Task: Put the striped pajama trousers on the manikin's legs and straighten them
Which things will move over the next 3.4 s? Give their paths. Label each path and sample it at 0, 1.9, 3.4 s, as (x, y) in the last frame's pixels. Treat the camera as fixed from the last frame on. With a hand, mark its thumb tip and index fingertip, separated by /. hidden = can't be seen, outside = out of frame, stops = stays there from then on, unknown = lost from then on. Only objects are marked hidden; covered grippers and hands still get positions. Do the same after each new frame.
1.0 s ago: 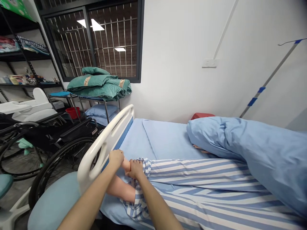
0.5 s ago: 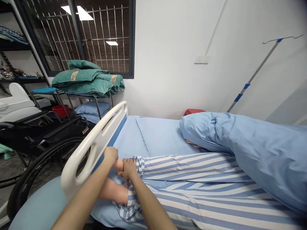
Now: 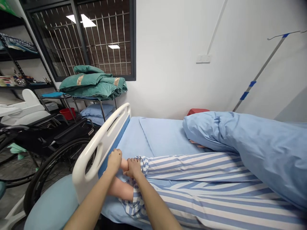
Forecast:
manikin's left foot: (118, 188) (118, 188) (112, 191)
left hand: (117, 153)/(118, 152) (119, 155)/(118, 156) (111, 170)/(110, 166)
right hand: (123, 175)/(128, 163) (124, 175)/(128, 164) (119, 192)/(121, 187)

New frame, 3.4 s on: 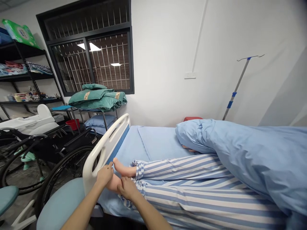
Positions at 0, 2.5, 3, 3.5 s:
left hand: (113, 168)/(112, 166) (110, 169)/(109, 171) (111, 170)/(110, 172) (118, 171)/(113, 174)
right hand: (119, 186)/(121, 183) (121, 196)/(123, 184) stops

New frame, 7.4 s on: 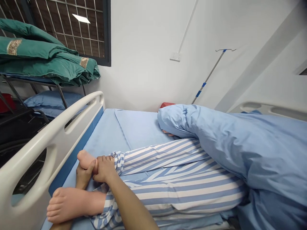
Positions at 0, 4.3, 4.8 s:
manikin's right foot: (87, 160) (92, 165) (92, 165)
right hand: (95, 177)/(98, 162) (87, 197)/(82, 185) (88, 213)/(88, 193)

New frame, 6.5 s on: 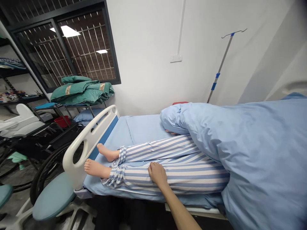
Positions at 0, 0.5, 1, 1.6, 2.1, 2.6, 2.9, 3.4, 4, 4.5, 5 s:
blue and white striped pajama trousers: (169, 164) (169, 164) (169, 164) (168, 165) (168, 165) (168, 166) (166, 167) (165, 166) (169, 168) (166, 167) (164, 169)
right hand: (151, 166)/(151, 168) (151, 166)/(151, 168) (151, 167)/(151, 168) (152, 166)/(151, 168) (151, 166)/(151, 168) (152, 166)/(152, 168) (152, 167)/(151, 168) (152, 167)/(151, 168) (152, 166)/(150, 168) (124, 143)/(125, 146) (129, 140)/(132, 144)

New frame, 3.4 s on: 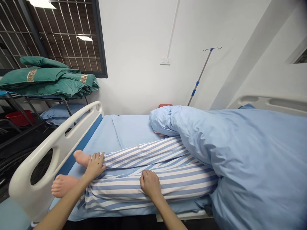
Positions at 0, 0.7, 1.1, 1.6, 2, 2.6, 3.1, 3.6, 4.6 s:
left hand: (104, 163)/(104, 153) (110, 158)/(108, 155) (111, 159)/(108, 154) (112, 145)/(111, 149) (114, 145)/(114, 151) (115, 147)/(114, 152) (121, 138)/(120, 143) (126, 141)/(127, 146) (132, 137)/(132, 141)
right hand: (144, 176)/(143, 178) (144, 175)/(142, 177) (112, 148)/(113, 152) (117, 144)/(120, 148) (117, 145)/(120, 149) (123, 142)/(126, 146) (125, 140)/(127, 146) (127, 139)/(127, 145) (135, 137)/(135, 143)

